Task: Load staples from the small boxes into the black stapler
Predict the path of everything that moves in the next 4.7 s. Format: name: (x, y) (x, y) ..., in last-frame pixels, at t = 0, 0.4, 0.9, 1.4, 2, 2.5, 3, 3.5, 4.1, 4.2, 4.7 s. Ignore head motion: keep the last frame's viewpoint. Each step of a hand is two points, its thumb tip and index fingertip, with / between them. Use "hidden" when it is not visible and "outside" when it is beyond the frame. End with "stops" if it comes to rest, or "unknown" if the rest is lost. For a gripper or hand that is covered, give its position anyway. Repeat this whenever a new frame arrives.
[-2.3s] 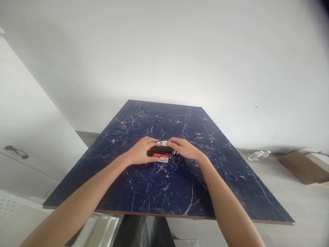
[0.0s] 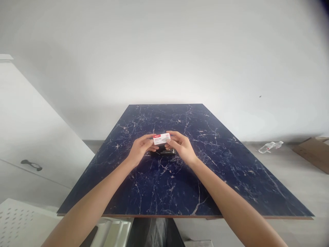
red and white staple box: (161, 139) (162, 139) (160, 143) (155, 138) (157, 140) (153, 135) (157, 138) (161, 141) (169, 166) stops
silver strip of staples: hidden hidden hidden hidden hidden (180, 128) hidden hidden hidden hidden (181, 145)
left hand: (154, 140)/(156, 135) (155, 141)/(156, 136) (157, 142)/(156, 139) (151, 138)/(151, 135) (152, 139)/(153, 134) (149, 136)/(149, 132) (152, 138)/(153, 134) (157, 143)/(159, 137) (152, 145)/(158, 141) (150, 143)/(155, 140) (153, 149)/(156, 145)
right hand: (167, 140)/(165, 133) (169, 138)/(167, 133) (167, 142)/(169, 138) (173, 139)/(168, 138) (170, 141)/(166, 142) (182, 129)/(182, 127) (173, 134)/(172, 138) (168, 139)/(167, 141) (183, 132)/(180, 135) (182, 139)/(178, 138) (183, 145)/(181, 141)

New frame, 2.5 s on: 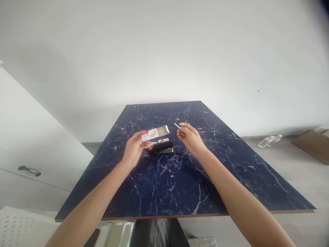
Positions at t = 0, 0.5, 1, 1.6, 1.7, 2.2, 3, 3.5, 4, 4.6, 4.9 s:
red and white staple box: (151, 134) (155, 137) (158, 140) (168, 166) stops
silver strip of staples: (177, 126) hidden hidden hidden hidden (180, 144) hidden hidden (179, 141) (175, 143) hidden
left hand: (146, 136)/(146, 132) (150, 138)/(151, 134) (154, 143)/(156, 136) (150, 145)/(156, 141) (148, 143)/(153, 140) (151, 149)/(155, 144) (151, 147)/(153, 145) (151, 147)/(153, 145) (147, 139)/(149, 139) stops
right hand: (180, 128)/(179, 126) (170, 133)/(170, 137) (166, 139)/(165, 141) (181, 130)/(178, 134) (180, 137)/(176, 137) (182, 143)/(179, 140) (172, 153)/(174, 150) (188, 143)/(185, 141) (180, 141)/(182, 140) (178, 145)/(178, 144) (178, 148)/(176, 147)

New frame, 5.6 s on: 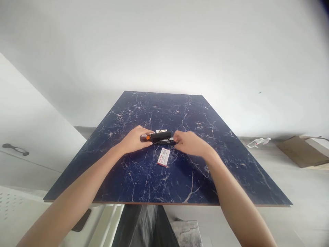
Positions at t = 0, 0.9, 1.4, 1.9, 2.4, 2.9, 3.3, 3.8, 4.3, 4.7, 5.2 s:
black stapler with orange button: (159, 137) (164, 142) (164, 142) (163, 142) (163, 143) (163, 140) (164, 140) (164, 141) (168, 136) (227, 126) (236, 134)
red and white staple box: (164, 157) (170, 163) (162, 142) (152, 146) (153, 146) (155, 145) (155, 145) (155, 146) (160, 146) (219, 134) (222, 135)
red and white staple box: (144, 138) (147, 135) (151, 147) (144, 144) (149, 148) (151, 148) (155, 153) (155, 154) (160, 153) (218, 138) (221, 140)
small white box with dark picture: (161, 131) (161, 131) (161, 131) (161, 131) (160, 130) (158, 129) (158, 128) (156, 134) (160, 135) (219, 127) (219, 128)
left hand: (152, 143)/(154, 133) (150, 140)/(152, 131) (150, 157)/(155, 140) (146, 153)/(153, 137) (156, 158)/(160, 131) (156, 157)/(158, 132) (155, 135)/(157, 128) (155, 158)/(159, 131) (161, 157)/(161, 130) (223, 146)/(215, 121) (195, 136)/(194, 123)
right hand: (179, 145)/(177, 142) (169, 173)/(171, 161) (164, 152)/(164, 145) (165, 135)/(166, 134) (166, 135)/(165, 131) (163, 142)/(164, 126) (164, 135)/(163, 127) (165, 135)/(164, 126) (164, 143)/(170, 128) (224, 130)/(226, 125) (219, 121)/(223, 115)

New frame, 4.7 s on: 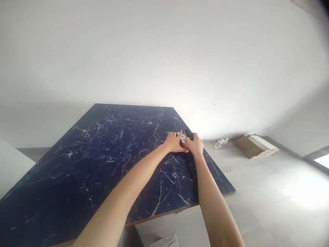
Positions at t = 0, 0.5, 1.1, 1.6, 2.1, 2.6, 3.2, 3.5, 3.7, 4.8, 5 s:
black stapler with orange button: (189, 134) (193, 141) (193, 141) (193, 141) (193, 141) (193, 141) (182, 136) (145, 138) (110, 140) (100, 146) (100, 145)
red and white staple box: (184, 142) (184, 143) (186, 145) (186, 145) (186, 145) (186, 145) (176, 143) (138, 146) (103, 150) hidden hidden
red and white staple box: (183, 145) (185, 147) (187, 150) (187, 150) (187, 150) (187, 150) (176, 148) (138, 152) (100, 157) hidden hidden
small white box with dark picture: (184, 136) (183, 137) (183, 137) (183, 137) (183, 137) (183, 137) (174, 136) (138, 137) (105, 139) hidden hidden
left hand: (187, 152)/(180, 131) (161, 147)/(161, 135) (137, 156)/(140, 150) (137, 156)/(141, 150) (137, 156)/(141, 151) (136, 155)/(139, 149) (119, 148)/(122, 145) (114, 145)/(117, 140) (99, 138)/(104, 136) (98, 139)/(103, 136) (105, 149)/(106, 139)
right hand: (187, 138)/(188, 134) (180, 132)/(183, 126) (138, 157)/(133, 146) (138, 157)/(134, 147) (138, 157)/(134, 147) (159, 135)/(158, 130) (180, 137)/(183, 137) (144, 138)/(148, 135) (108, 142)/(118, 135) (118, 139)/(113, 134) (122, 136)/(117, 134)

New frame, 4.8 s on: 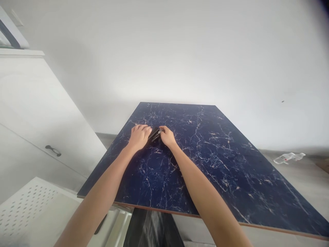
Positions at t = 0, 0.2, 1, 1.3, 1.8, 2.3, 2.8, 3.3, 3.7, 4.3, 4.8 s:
black stapler with orange button: (154, 136) (154, 135) (150, 132) (147, 134) (147, 133) (147, 133) (147, 133) (147, 134) (154, 136) stops
red and white staple box: hidden hidden hidden hidden hidden (135, 133) (143, 132) (139, 146) (140, 146) (151, 128) (153, 129)
left hand: (150, 130)/(152, 128) (154, 139)/(154, 131) (150, 136)/(150, 128) (148, 138)/(145, 133) (149, 137)/(147, 134) (136, 138)/(137, 134) (141, 136)/(144, 127) (142, 135)/(142, 130) (137, 149)/(132, 143) (149, 133)/(148, 125) (148, 129)/(148, 124)
right hand: (162, 133)/(158, 128) (166, 130)/(161, 128) (171, 128)/(169, 126) (168, 136)/(164, 131) (160, 137)/(153, 134) (156, 138)/(152, 136) (155, 138)/(153, 137) (156, 138)/(154, 138) (149, 144)/(148, 142) (158, 131)/(156, 130) (160, 130)/(157, 129)

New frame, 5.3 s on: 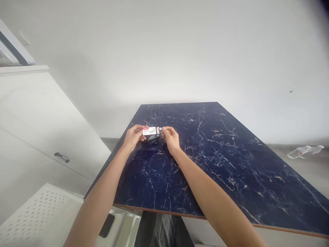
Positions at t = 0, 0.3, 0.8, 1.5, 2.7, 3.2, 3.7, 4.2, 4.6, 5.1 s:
black stapler with orange button: (153, 139) (153, 139) (153, 139) (153, 139) (149, 134) (149, 134) (149, 134) (150, 134) (158, 136) (178, 149)
red and white staple box: (150, 130) (153, 132) (154, 129) (153, 129) (144, 147) (144, 147) (144, 147) (144, 147) (151, 152) (165, 163)
red and white staple box: (137, 138) (137, 138) (137, 138) (137, 138) (137, 138) (137, 138) (137, 138) (146, 141) (155, 143) (166, 147)
small white box with dark picture: (148, 129) (148, 129) (148, 129) (148, 129) (148, 129) (148, 129) (148, 129) (158, 133) (166, 137) (179, 142)
left hand: (146, 130)/(145, 128) (150, 131)/(149, 130) (150, 129)/(147, 129) (149, 129)/(147, 128) (149, 139)/(148, 131) (181, 159)/(185, 152) (197, 172)/(202, 165) (151, 139)/(149, 128) (160, 141)/(159, 132) (172, 158)/(174, 139)
right hand: (164, 128)/(163, 129) (161, 130)/(161, 131) (161, 131)/(159, 129) (159, 132)/(159, 129) (160, 133)/(158, 136) (171, 140)/(167, 139) (187, 151)/(191, 156) (188, 149)/(190, 153) (188, 149)/(189, 151) (191, 153)/(191, 150)

